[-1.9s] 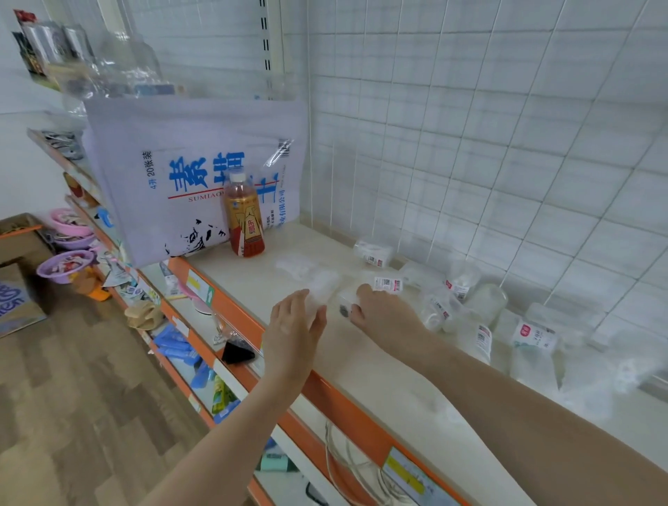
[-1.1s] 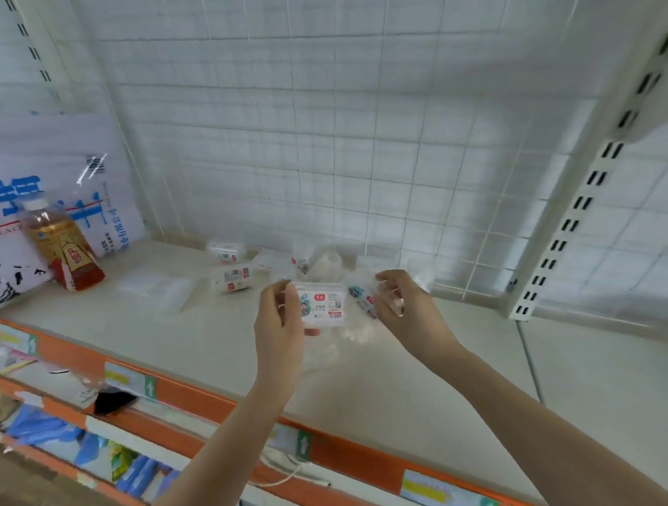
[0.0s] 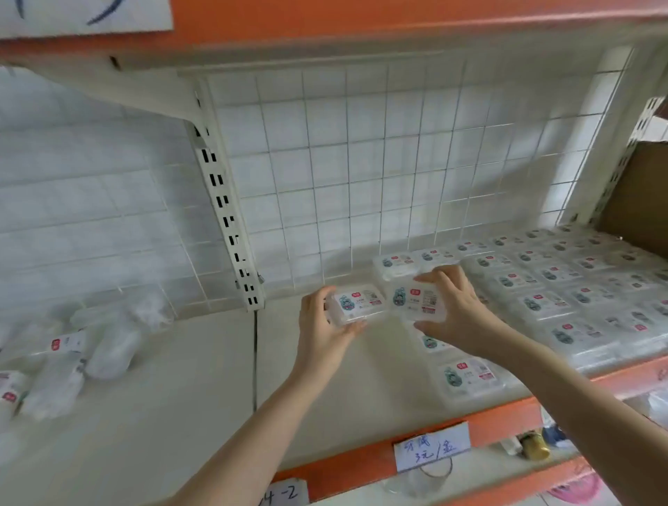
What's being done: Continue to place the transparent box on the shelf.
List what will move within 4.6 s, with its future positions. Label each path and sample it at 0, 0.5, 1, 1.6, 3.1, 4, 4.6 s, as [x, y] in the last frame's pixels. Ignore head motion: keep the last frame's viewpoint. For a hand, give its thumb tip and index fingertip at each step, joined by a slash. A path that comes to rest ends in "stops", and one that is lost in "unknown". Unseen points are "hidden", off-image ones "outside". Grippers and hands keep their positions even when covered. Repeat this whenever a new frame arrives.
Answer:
transparent floss box: [358, 303] [396, 288] [400, 284] [404, 283] hidden hidden hidden
transparent floss box: [415, 299] [453, 279] [442, 279] [445, 274] hidden hidden hidden
left hand: [364, 320]/[339, 287] [407, 299]/[381, 279] [403, 291]/[396, 277] [405, 287]/[392, 273] outside outside outside
right hand: [414, 323]/[416, 276] [466, 290]/[465, 254] [459, 283]/[448, 267] [464, 272]/[450, 265] outside outside outside

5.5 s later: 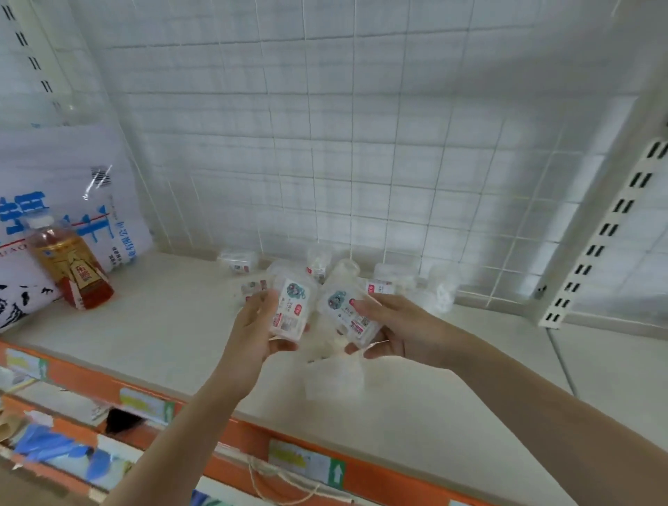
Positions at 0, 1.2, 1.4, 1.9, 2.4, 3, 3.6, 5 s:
transparent floss box: [292, 309] outside outside outside outside outside outside outside
transparent floss box: [350, 315] outside outside outside outside outside outside outside
left hand: [279, 293]/[290, 293] outside outside outside outside outside outside outside
right hand: [352, 302]/[338, 309] outside outside outside outside outside outside outside

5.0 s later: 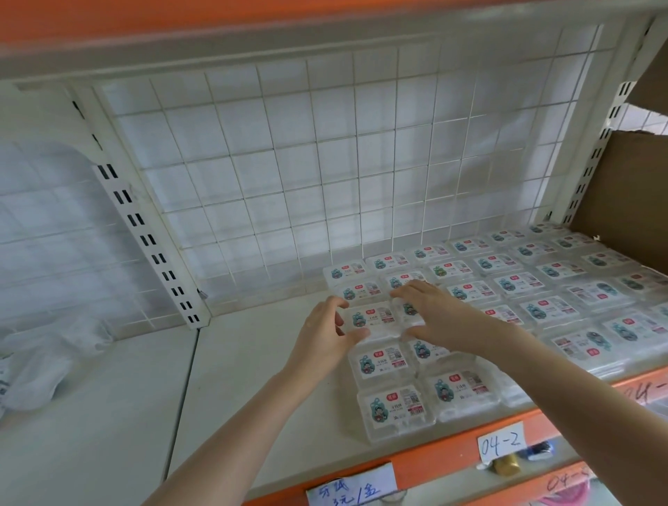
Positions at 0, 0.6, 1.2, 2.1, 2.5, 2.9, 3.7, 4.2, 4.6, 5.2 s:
left hand: [367, 326]/[348, 302] [330, 282]/[326, 272] [340, 278]/[337, 267] [118, 385]/[132, 373] outside outside outside outside outside outside
right hand: [398, 330]/[386, 285] [383, 291]/[381, 272] [385, 278]/[386, 264] [157, 356]/[152, 358] outside outside outside outside outside outside

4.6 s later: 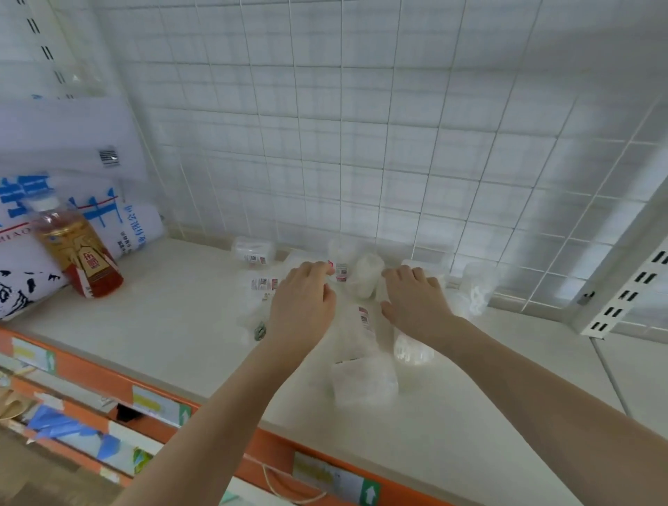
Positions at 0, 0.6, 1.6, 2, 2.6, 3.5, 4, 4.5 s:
transparent floss box: [301, 260] [308, 254] [330, 271] [397, 296] [621, 397] outside outside outside
left hand: [321, 282]/[330, 265] [312, 275]/[313, 255] [316, 264]/[316, 251] [397, 291]/[389, 292] [605, 387]/[586, 354] outside outside outside
right hand: [386, 298]/[387, 272] [368, 272]/[362, 265] [366, 279]/[358, 273] [405, 288]/[394, 277] [604, 426]/[606, 347] outside outside outside

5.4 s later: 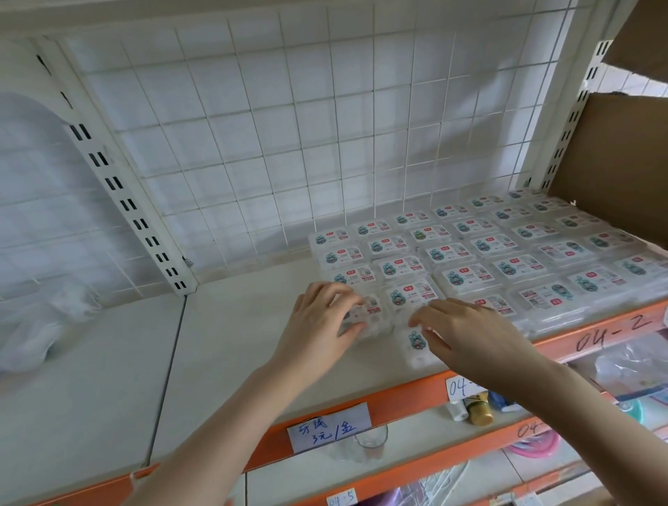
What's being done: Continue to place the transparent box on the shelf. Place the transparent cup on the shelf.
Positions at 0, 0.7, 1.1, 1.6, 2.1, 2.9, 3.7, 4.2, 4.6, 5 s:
transparent cup with label: outside outside outside outside outside outside outside [63, 375] [200, 335] [236, 315]
transparent cup with label: outside outside outside outside outside outside outside [173, 344] [251, 332] [271, 318]
left hand: [364, 322]/[360, 304] [391, 353]/[400, 340] [348, 339]/[359, 317] [323, 338]/[331, 328] [42, 436]/[67, 421] outside outside [82, 385]/[66, 352] [208, 334]/[198, 304] [232, 313]/[235, 285]
right hand: [424, 327]/[406, 321] [433, 344]/[423, 331] [457, 334]/[451, 320] [386, 328]/[378, 319] [97, 381]/[88, 374] outside outside [160, 348]/[157, 314] [243, 340]/[234, 303] [260, 317]/[253, 286]

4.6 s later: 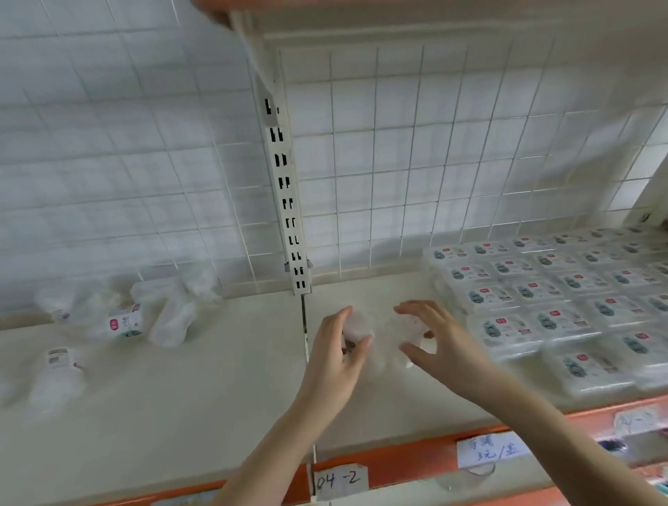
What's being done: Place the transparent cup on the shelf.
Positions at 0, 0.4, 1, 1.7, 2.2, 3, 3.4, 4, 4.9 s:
transparent cup with label: [360, 334] [391, 318] [401, 296] [388, 240] [397, 253] [401, 266] [399, 261] stops
transparent cup with label: [405, 337] [429, 325] [422, 290] [426, 275] [426, 275] [427, 263] [425, 261] stops
left hand: [374, 334]/[352, 304] [380, 317]/[380, 290] [405, 287]/[381, 267] [364, 247]/[367, 250] [394, 267]/[379, 251] [391, 271]/[381, 248] [390, 265]/[377, 245] [393, 262]/[383, 245] [384, 264]/[384, 245]
right hand: [399, 344]/[391, 307] [420, 323]/[405, 293] [413, 284]/[406, 260] [407, 245]/[402, 226] [398, 244]/[391, 235] [420, 260]/[411, 242] [419, 257]/[411, 241] [421, 254]/[409, 238] [424, 250]/[410, 237]

